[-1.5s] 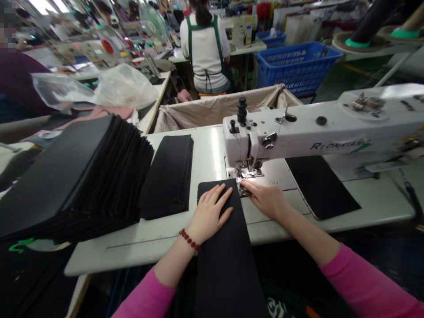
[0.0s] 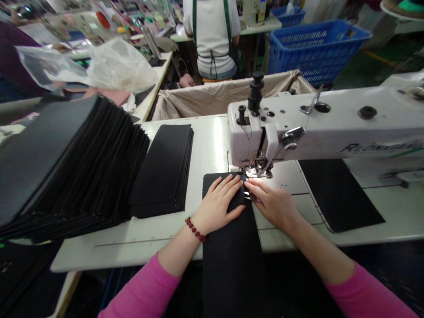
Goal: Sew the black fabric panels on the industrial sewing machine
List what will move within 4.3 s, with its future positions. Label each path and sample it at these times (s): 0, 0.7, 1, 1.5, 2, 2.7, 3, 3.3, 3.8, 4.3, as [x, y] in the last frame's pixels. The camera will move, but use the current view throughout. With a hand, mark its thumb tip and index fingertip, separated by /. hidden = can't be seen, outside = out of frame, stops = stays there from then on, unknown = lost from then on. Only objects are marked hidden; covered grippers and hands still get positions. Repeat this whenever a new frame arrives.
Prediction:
black fabric panel: [231, 237] [230, 218] [228, 204] [226, 186] [225, 170] [220, 154] [219, 150] stops
left hand: [243, 206]/[245, 183] [240, 205]/[246, 190] [239, 205]/[246, 191] [236, 202]/[245, 190] [233, 200]/[244, 190] [235, 196]/[240, 183] [238, 196]/[239, 178] [238, 194]/[239, 177] [237, 189]/[239, 175] [237, 187]/[238, 175]

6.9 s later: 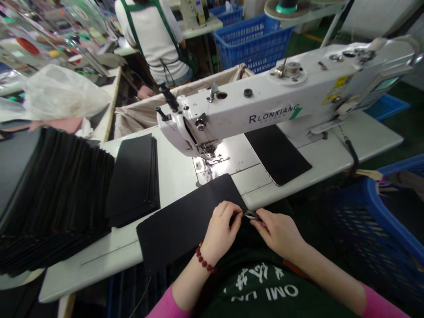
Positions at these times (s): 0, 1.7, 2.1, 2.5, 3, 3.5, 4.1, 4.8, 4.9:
black fabric panel: [191, 221] [167, 238] [91, 218] outside outside stops
black fabric panel: [277, 153] [277, 153] [277, 153] [277, 153] [271, 159] [203, 240] [205, 224] [204, 218] [204, 219]
small metal thread snips: [252, 216] [257, 187] [269, 186] [294, 187] [289, 201] [222, 197] [215, 182] stops
left hand: [239, 215]/[242, 216] [15, 301]/[53, 270] unknown
right hand: [255, 221]/[259, 224] [249, 196]/[245, 190] [259, 193]/[256, 186] [287, 190]/[283, 172] [292, 204]/[274, 194] [222, 201]/[212, 194] [219, 181]/[208, 172] stops

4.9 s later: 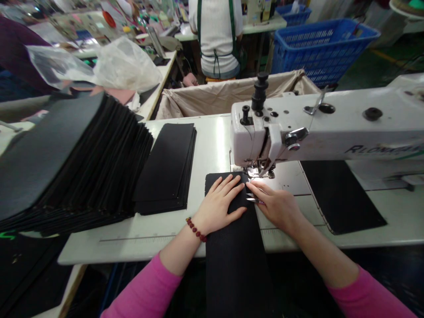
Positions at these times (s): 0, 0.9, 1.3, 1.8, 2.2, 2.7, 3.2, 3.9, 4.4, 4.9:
black fabric panel: [235, 240] [231, 219] [229, 198] [227, 179] [225, 167] [222, 156] [222, 147] stops
left hand: [244, 208]/[246, 185] [239, 203]/[246, 189] [237, 201]/[245, 190] [235, 199]/[245, 189] [234, 198]/[244, 188] [237, 198]/[242, 183] [238, 190]/[240, 173] [239, 188]/[243, 173] [234, 187]/[243, 174] [231, 188]/[244, 174]

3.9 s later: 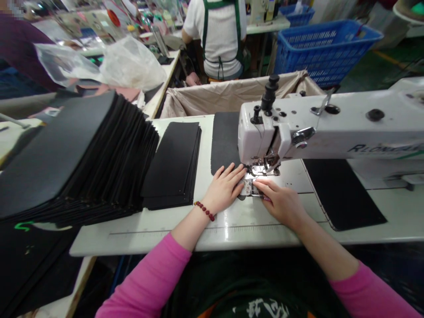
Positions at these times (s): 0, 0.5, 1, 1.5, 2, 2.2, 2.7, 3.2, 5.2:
black fabric panel: [227, 145] [228, 145] [226, 144] [225, 146] [221, 206] [205, 244] [229, 221] [229, 222] hidden
small metal thread snips: [262, 196] [261, 196] [261, 195] [263, 194] [260, 198] [254, 223] [337, 256] [298, 251] [341, 242]
left hand: [243, 185]/[247, 171] [238, 184]/[248, 172] [236, 185]/[248, 172] [239, 182]/[242, 165] [217, 269]/[235, 251] outside/[201, 312] [273, 256]/[276, 236] [283, 245]/[282, 247] unknown
right hand: [264, 197]/[254, 183] [265, 197]/[254, 183] [264, 197]/[254, 183] [265, 197]/[256, 183] [264, 203]/[253, 189] [263, 227]/[248, 209] [324, 252]/[312, 242] [302, 261]/[304, 262] [330, 249]/[318, 226]

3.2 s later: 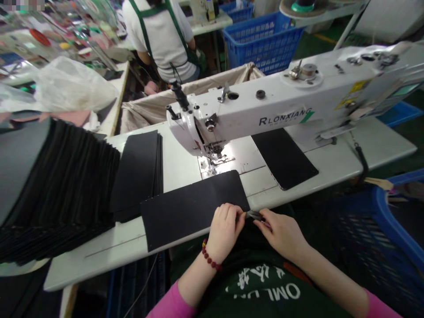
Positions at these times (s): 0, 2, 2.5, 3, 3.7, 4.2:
black fabric panel: [193, 210] hidden outside outside stops
black fabric panel: [284, 156] [284, 156] [284, 156] [283, 159] [234, 218] [204, 234]
small metal thread snips: [256, 216] [270, 196] [301, 194] [296, 189] [231, 278] [218, 181]
right hand: [259, 222]/[261, 224] [262, 203]/[258, 190] [290, 196]/[289, 175] [305, 189]/[288, 177] [232, 277]/[226, 273] [222, 180]/[211, 171]

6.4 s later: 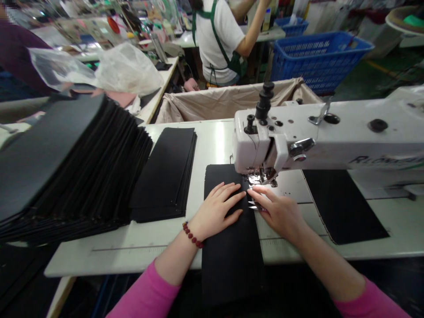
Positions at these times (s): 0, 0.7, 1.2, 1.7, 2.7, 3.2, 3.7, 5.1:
black fabric panel: [231, 228] [230, 197] [227, 179] [224, 166] [222, 153] [221, 154] [221, 153] [221, 257]
small metal thread snips: [256, 206] [255, 206] [256, 205] [256, 206] [260, 206] [260, 205] [259, 203] [321, 276]
left hand: [240, 211]/[248, 195] [238, 209]/[248, 196] [237, 207]/[246, 196] [236, 205]/[244, 193] [238, 200]/[241, 181] [237, 199]/[237, 177] [238, 199]/[235, 176] [284, 270]/[286, 264]
right hand: [262, 206]/[250, 191] [262, 207]/[250, 192] [263, 206]/[250, 192] [263, 206]/[250, 192] [262, 207]/[251, 192] [262, 207]/[252, 191] [263, 206]/[252, 191] [323, 288]/[317, 283]

